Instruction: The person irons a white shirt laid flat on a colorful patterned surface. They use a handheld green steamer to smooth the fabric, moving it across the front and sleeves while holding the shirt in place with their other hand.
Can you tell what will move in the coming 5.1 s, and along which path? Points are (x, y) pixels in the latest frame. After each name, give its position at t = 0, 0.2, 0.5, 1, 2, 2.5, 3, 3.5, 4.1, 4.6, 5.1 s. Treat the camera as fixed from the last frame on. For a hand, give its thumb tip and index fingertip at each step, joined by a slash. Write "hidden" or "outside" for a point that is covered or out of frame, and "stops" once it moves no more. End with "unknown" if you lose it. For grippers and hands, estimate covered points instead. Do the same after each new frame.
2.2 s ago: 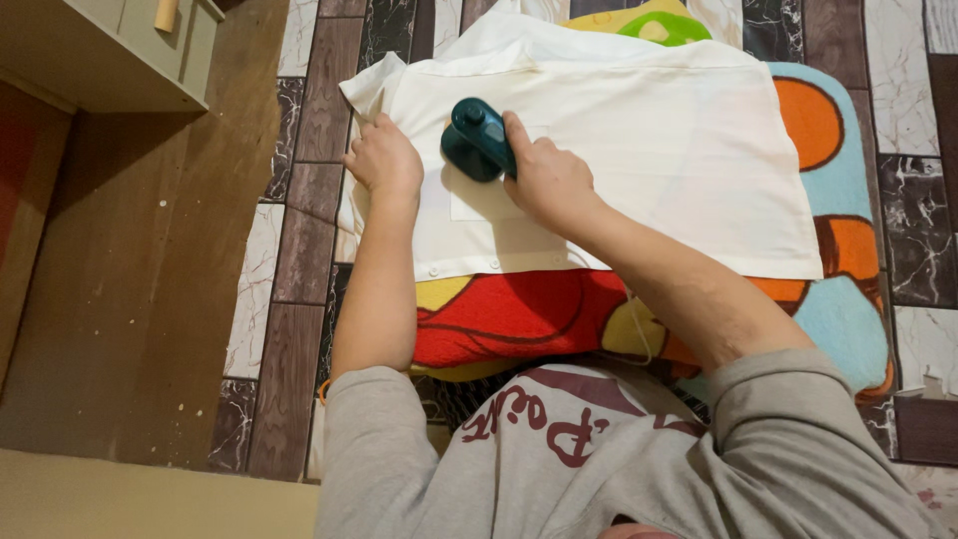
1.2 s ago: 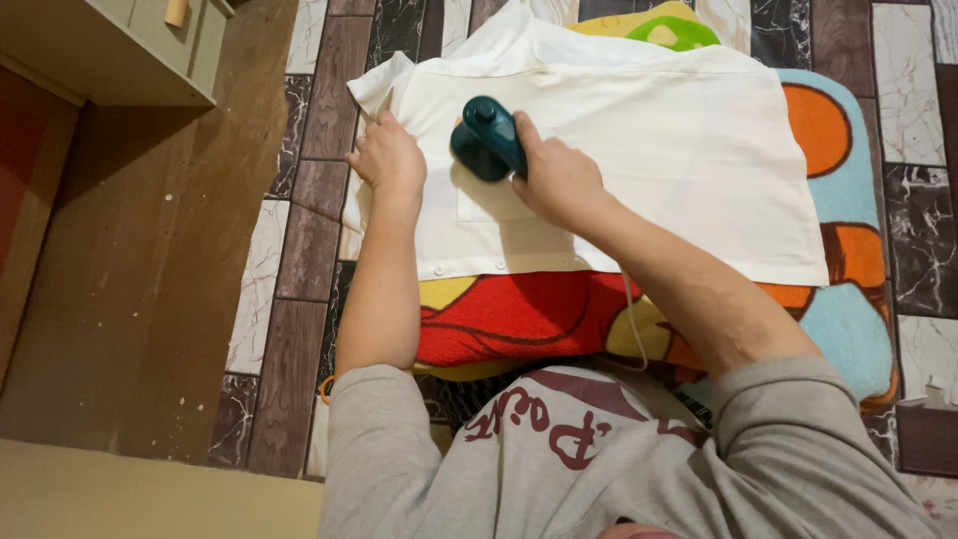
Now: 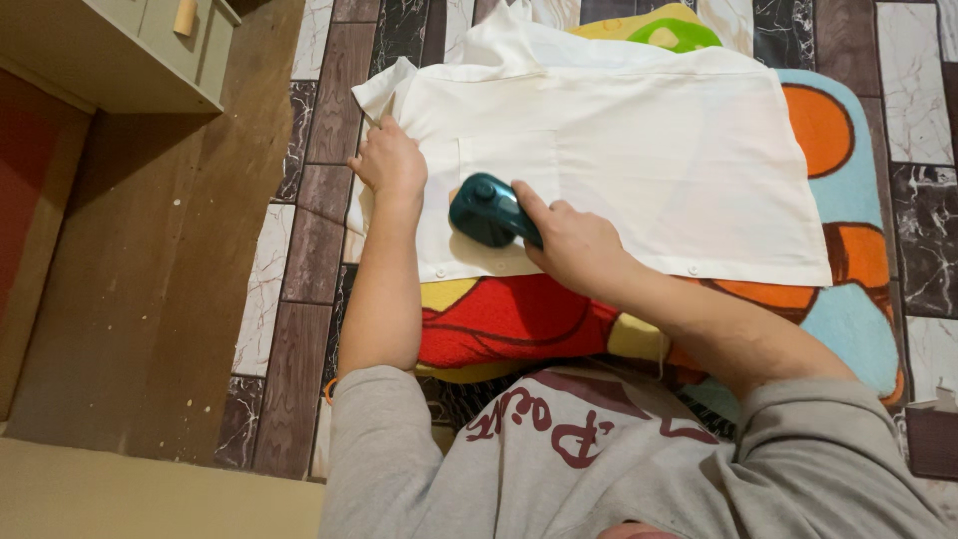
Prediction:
green handheld steamer: (491, 211) (483, 182) (475, 144) (469, 112) (453, 230) (525, 215) (610, 203) (592, 170) (565, 107) (568, 118) (581, 184)
left hand: (412, 140)/(389, 127) (412, 139)/(388, 125) (412, 141)/(387, 127) (385, 134)/(385, 132) (386, 131)/(385, 128) (461, 133)/(456, 110) (528, 176)/(504, 127) stops
right hand: (533, 245)/(518, 181) (522, 216)/(511, 151) (510, 183)/(504, 116) (495, 153)/(500, 82) (501, 252)/(462, 196) (576, 239)/(542, 180) (654, 242)/(637, 170) (624, 213)/(625, 144) (586, 155)/(606, 82) (590, 163)/(608, 95) (612, 230)/(622, 159)

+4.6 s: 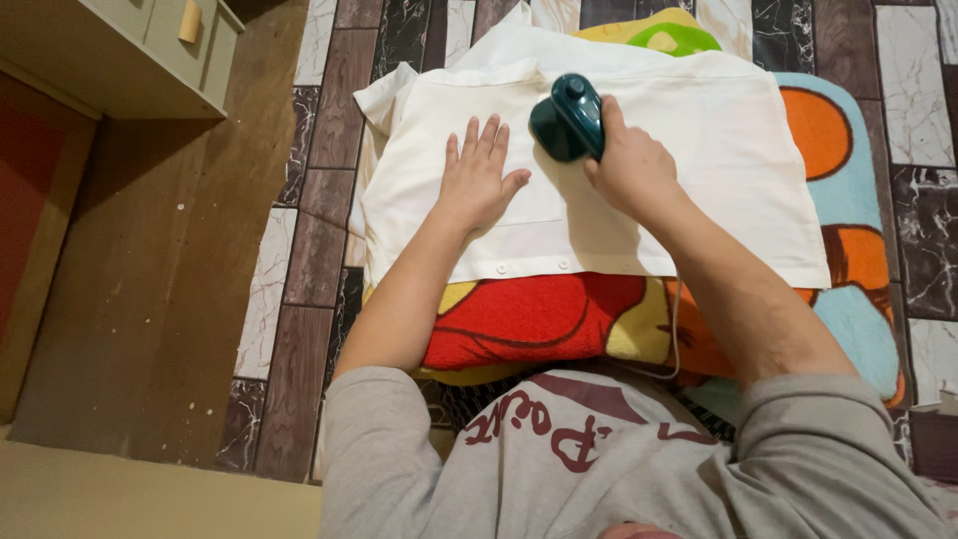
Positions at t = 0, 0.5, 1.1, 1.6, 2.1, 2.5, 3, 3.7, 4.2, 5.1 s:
green handheld steamer: (570, 118) (583, 184) (609, 228) (599, 171) (602, 113) (633, 107) (663, 156) (611, 185) (557, 142) (527, 134)
right hand: (592, 163)/(610, 96) (614, 230)/(624, 159) (642, 275)/(649, 201) (624, 218)/(638, 147) (621, 164)/(642, 91) (644, 158)/(679, 84) (683, 206)/(710, 138) (637, 233)/(653, 162) (582, 187)/(597, 116) (555, 179)/(564, 107)

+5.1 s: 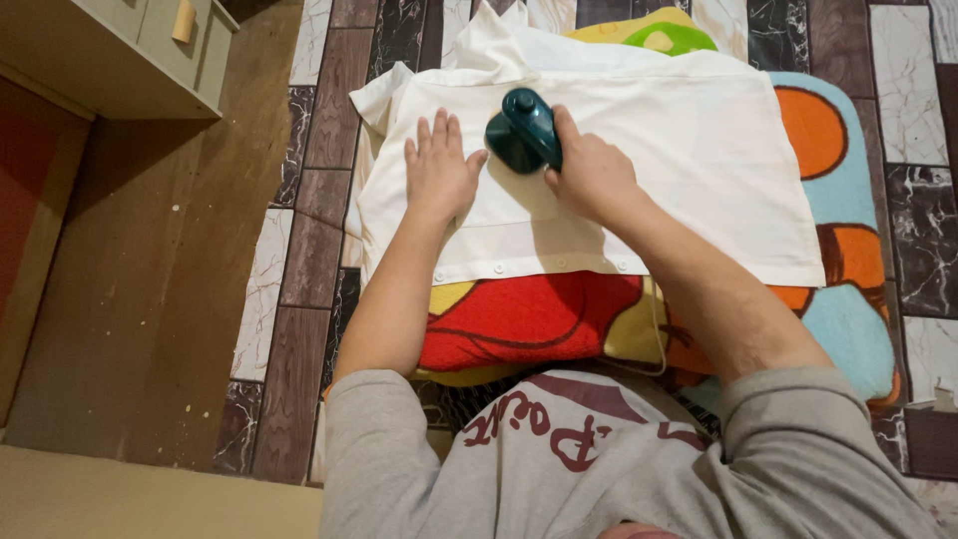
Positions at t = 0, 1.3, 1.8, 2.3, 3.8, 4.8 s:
green handheld steamer: (524, 132) (515, 180) (474, 143) (452, 125) (498, 213) (607, 138)
left hand: (483, 153)/(451, 116) (400, 139)/(386, 143) (397, 137)/(386, 141) (394, 139)/(383, 142) (404, 135)/(388, 113) (520, 182)/(498, 133)
right hand: (552, 177)/(560, 105) (547, 218)/(544, 152) (508, 182)/(503, 117) (483, 162)/(480, 95) (543, 240)/(518, 180) (629, 185)/(651, 116)

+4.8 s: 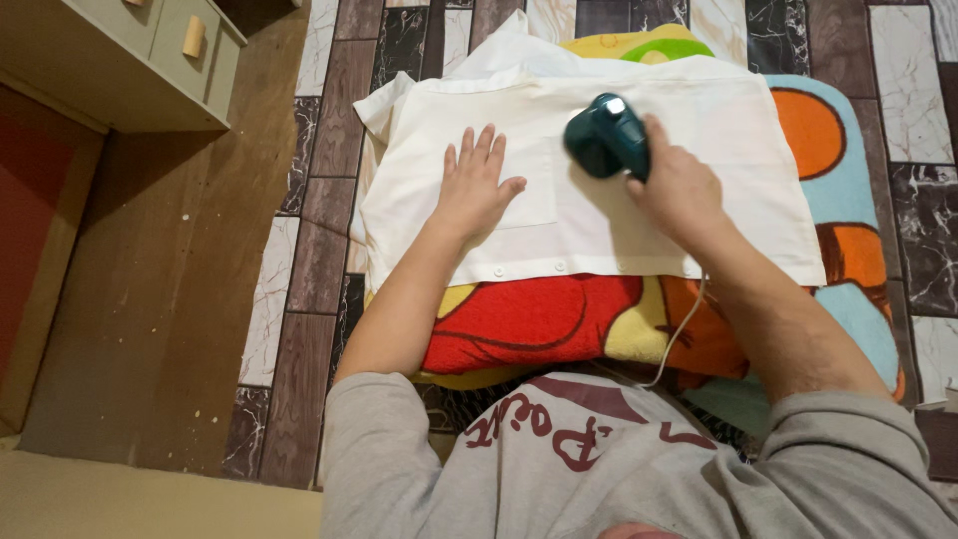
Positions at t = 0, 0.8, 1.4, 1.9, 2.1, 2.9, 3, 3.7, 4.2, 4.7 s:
green handheld steamer: (608, 138) (769, 110) (817, 91) (905, 127) (891, 127) (869, 120) (826, 121) (721, 93) (716, 96) (715, 99)
white shirt: (590, 168) (587, 171) (587, 164) (612, 152) (603, 153) (586, 179) (585, 187) (567, 194) (568, 194) (561, 208)
left hand: (522, 183)/(500, 135) (423, 170)/(392, 159) (398, 83)/(395, 81) (418, 140)/(415, 145) (447, 174)/(440, 153) (564, 303)/(570, 303) (564, 328)/(567, 326) (492, 172)/(474, 144) (564, 291)/(576, 288) (582, 228)/(595, 222)
right hand: (631, 184)/(652, 115) (751, 157)/(770, 152) (791, 134)/(805, 127) (868, 187)/(886, 180) (859, 187)/(878, 183) (843, 189)/(876, 174) (809, 186)/(847, 154) (716, 132)/(726, 122) (711, 133)/(727, 120) (711, 141)/(726, 126)

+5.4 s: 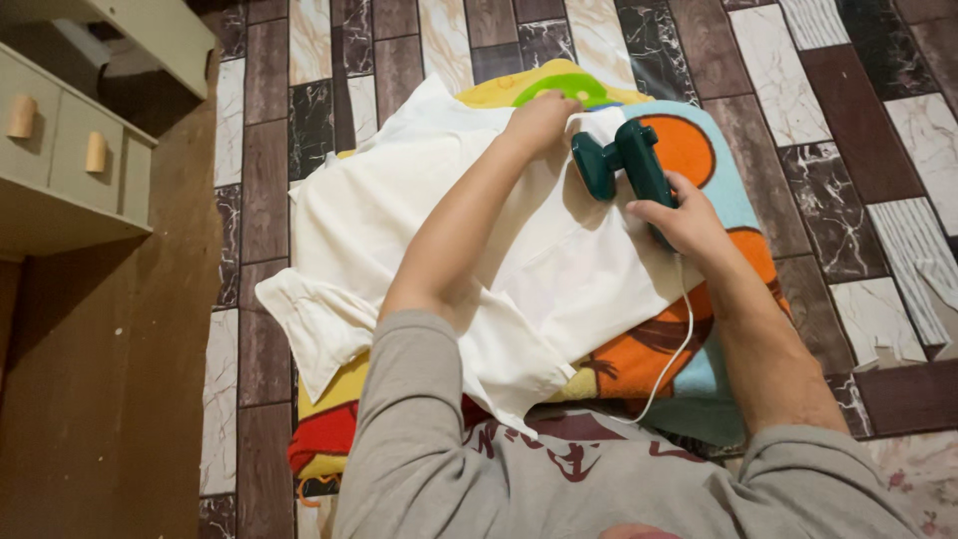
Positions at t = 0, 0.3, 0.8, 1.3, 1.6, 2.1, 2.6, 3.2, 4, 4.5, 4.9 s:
green handheld steamer: (626, 165) (669, 189) (718, 236) (776, 225) (769, 192) (562, 150) (490, 166) (516, 158) (516, 138) (498, 164) (521, 158)
white shirt: (486, 247) (491, 238) (497, 238) (509, 229) (505, 238) (524, 242) (542, 237) (541, 239) (526, 245) (526, 249) (519, 253)
left hand: (572, 124)/(579, 113) (611, 132)/(616, 128) (626, 125)/(633, 121) (733, 109)/(737, 99) (686, 148)/(715, 112) (405, 175)/(393, 164) (339, 197)/(309, 203) (330, 219)/(302, 212) (413, 270)/(426, 252) (378, 328)/(400, 311) (514, 408)/(538, 361)
right hand: (634, 209)/(644, 185) (680, 241)/(688, 211) (734, 290)/(743, 249) (777, 286)/(797, 249) (760, 256)/(779, 215) (585, 197)/(593, 157) (511, 205)/(517, 182) (531, 199)/(539, 169) (532, 186)/(543, 152) (520, 207)/(528, 170) (542, 200)/(552, 163)

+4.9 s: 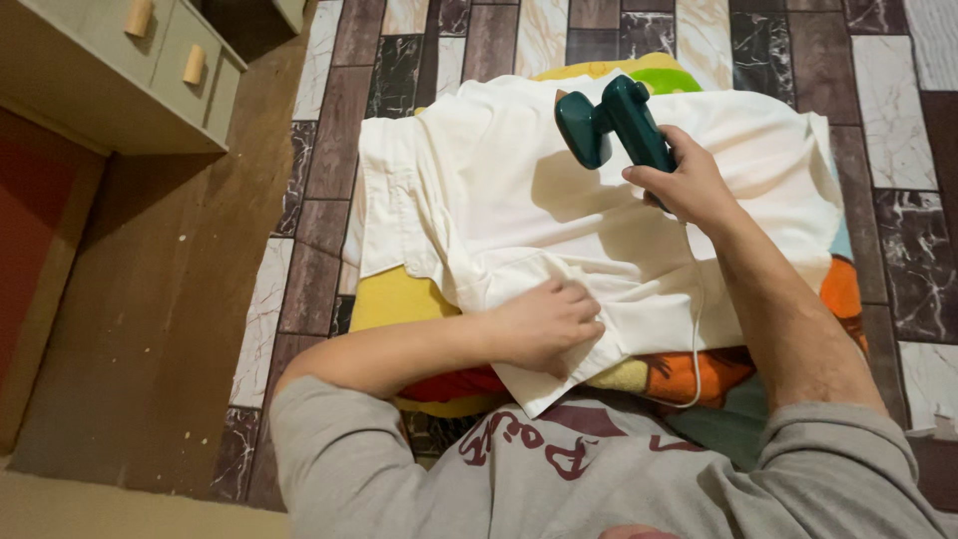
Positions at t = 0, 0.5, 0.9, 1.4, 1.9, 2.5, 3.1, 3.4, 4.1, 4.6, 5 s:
green handheld steamer: (614, 127) (613, 139) (545, 163) (513, 183) (523, 184) (537, 177) (536, 177) (534, 177) (639, 155) (744, 178) (789, 170)
left hand: (556, 372)/(590, 331) (575, 413)/(580, 407) (455, 249)/(465, 231) (453, 218)/(463, 201) (391, 232)/(398, 232) (423, 273)/(440, 276) (393, 173)/(376, 173) (405, 148)/(371, 144) (518, 273)/(530, 234) (580, 294)/(576, 280) (709, 324)/(717, 318)
right hand: (627, 173)/(642, 140) (627, 186)/(637, 155) (565, 206)/(566, 181) (533, 220)/(532, 204) (545, 217)/(539, 199) (554, 210)/(550, 197) (555, 211)/(551, 195) (553, 210)/(551, 195) (649, 197)/(650, 175) (741, 216)/(743, 204) (782, 216)/(790, 194)

